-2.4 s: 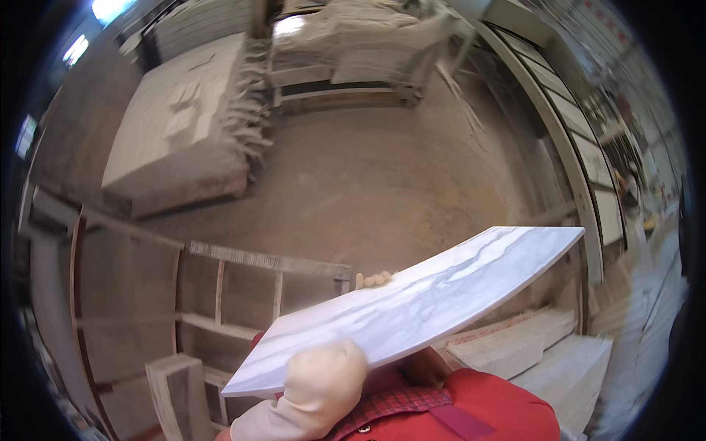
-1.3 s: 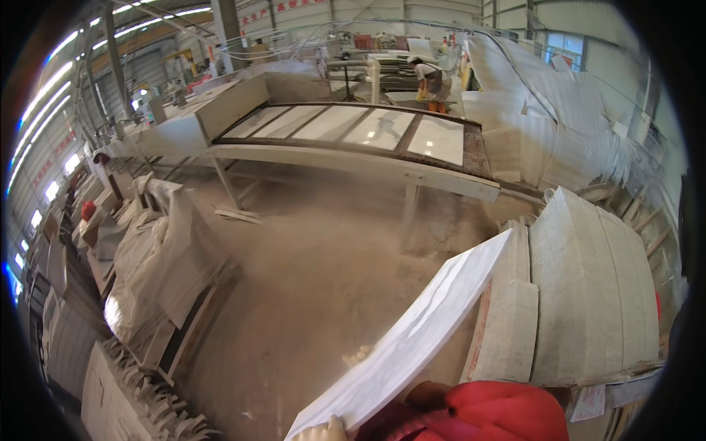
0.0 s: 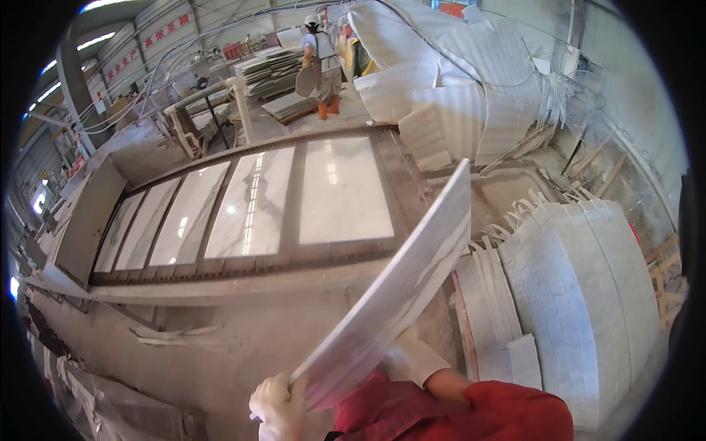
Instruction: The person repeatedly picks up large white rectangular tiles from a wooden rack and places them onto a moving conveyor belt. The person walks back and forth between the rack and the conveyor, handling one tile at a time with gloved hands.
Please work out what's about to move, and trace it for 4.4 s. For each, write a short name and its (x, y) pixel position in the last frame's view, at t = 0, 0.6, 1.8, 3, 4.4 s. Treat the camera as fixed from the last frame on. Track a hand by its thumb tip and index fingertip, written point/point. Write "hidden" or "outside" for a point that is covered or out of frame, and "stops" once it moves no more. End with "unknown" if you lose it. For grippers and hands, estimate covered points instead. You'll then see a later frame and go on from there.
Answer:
white marble tile with bold grey veins: (395, 295) (376, 181) (416, 169) (412, 173) (404, 181)
left hand: (301, 379)/(291, 379) (313, 237)/(312, 248) (395, 224)/(389, 233) (392, 224)/(387, 232) (347, 412)/(359, 408)
right hand: (399, 336)/(394, 324) (433, 214)/(423, 218) (451, 184)/(446, 195) (448, 184)/(447, 194) (389, 240)/(383, 236)

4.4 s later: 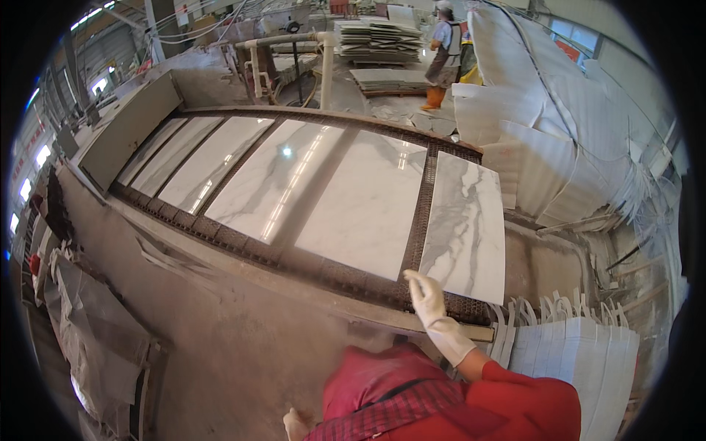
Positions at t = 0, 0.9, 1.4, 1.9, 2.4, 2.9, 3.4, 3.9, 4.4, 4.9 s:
left hand: (292, 407)/(304, 409) (290, 425)/(299, 422) (302, 415)/(309, 415) (305, 416)/(311, 425) (306, 416)/(319, 423) (308, 413)/(321, 418) (311, 411)/(320, 416) (314, 411)/(321, 415) stops
right hand: (412, 280)/(408, 273) (361, 339)/(361, 335) (354, 338)/(353, 334) (354, 336)/(356, 334) (359, 340)/(360, 337) (361, 339)/(361, 339) (359, 341)/(362, 338) (363, 339)/(364, 337) stops

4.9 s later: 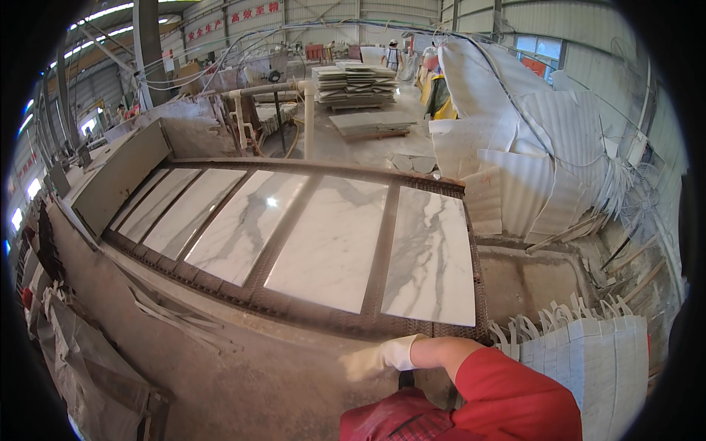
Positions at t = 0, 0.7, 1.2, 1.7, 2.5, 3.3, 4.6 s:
right hand: (359, 378)/(358, 374) (363, 377)/(360, 373) (362, 378)/(361, 374) (363, 379)/(363, 375) (366, 378)/(364, 375) (368, 379)/(369, 374) (372, 376)/(373, 373)

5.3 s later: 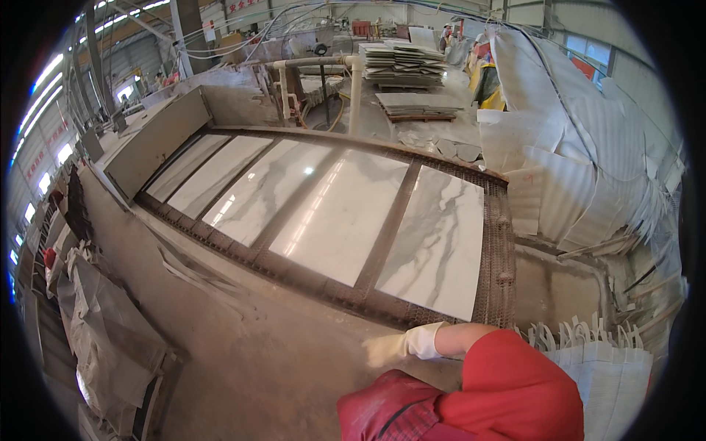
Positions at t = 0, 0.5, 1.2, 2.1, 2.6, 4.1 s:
left hand: (329, 438)/(327, 439) (330, 432)/(329, 434) outside outside outside outside
right hand: (380, 364)/(380, 361) (373, 370)/(374, 365) (375, 374)/(377, 371) (369, 340)/(363, 333) (272, 386)/(279, 384) outside

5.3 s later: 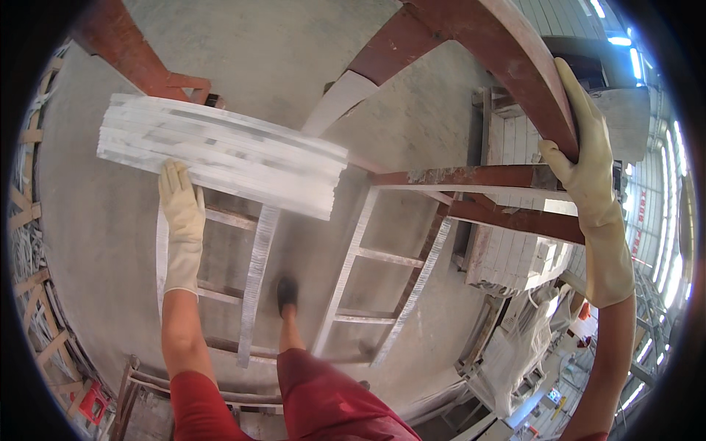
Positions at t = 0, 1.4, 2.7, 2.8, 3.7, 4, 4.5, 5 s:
white marble tile with faint grey veins: (212, 187) (211, 201) stops
left hand: (195, 187)/(180, 160) (186, 204)/(174, 184) (175, 201)/(188, 191) (176, 201)/(189, 190) (179, 205)/(187, 194) (180, 203)/(188, 195) (181, 203)/(188, 196) (181, 203)/(193, 192)
right hand: (552, 134)/(562, 67) (566, 140)/(574, 85) (564, 141)/(571, 82) (565, 144)/(571, 85) (574, 145)/(579, 89) stops

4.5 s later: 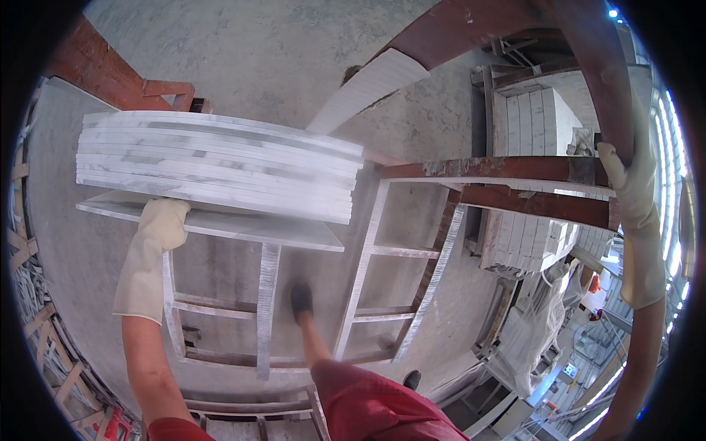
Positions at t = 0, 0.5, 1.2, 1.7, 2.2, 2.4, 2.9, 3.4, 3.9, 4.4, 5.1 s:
white marble tile with faint grey veins: (210, 223) (209, 223) (210, 223) (210, 223) (208, 223) (208, 222) (206, 226) (206, 228) (293, 322) (404, 377) (438, 426)
left hand: (176, 225)/(183, 216) (176, 226)/(188, 210) (176, 227)/(189, 209) (178, 227)/(193, 206) (178, 226)/(187, 215) (178, 225)/(187, 214) (180, 225)/(184, 220) (177, 233)/(173, 231) (248, 359)/(244, 346) (361, 420)/(346, 412) outside
right hand: (609, 143)/(615, 83) (609, 142)/(615, 83) (610, 146)/(615, 86) (606, 146)/(614, 81) (600, 146)/(610, 76) (597, 144)/(611, 73) (595, 141)/(607, 63) (581, 133)/(605, 64) (575, 117)/(597, 61) (474, 358)/(468, 354) (445, 391)/(453, 389)

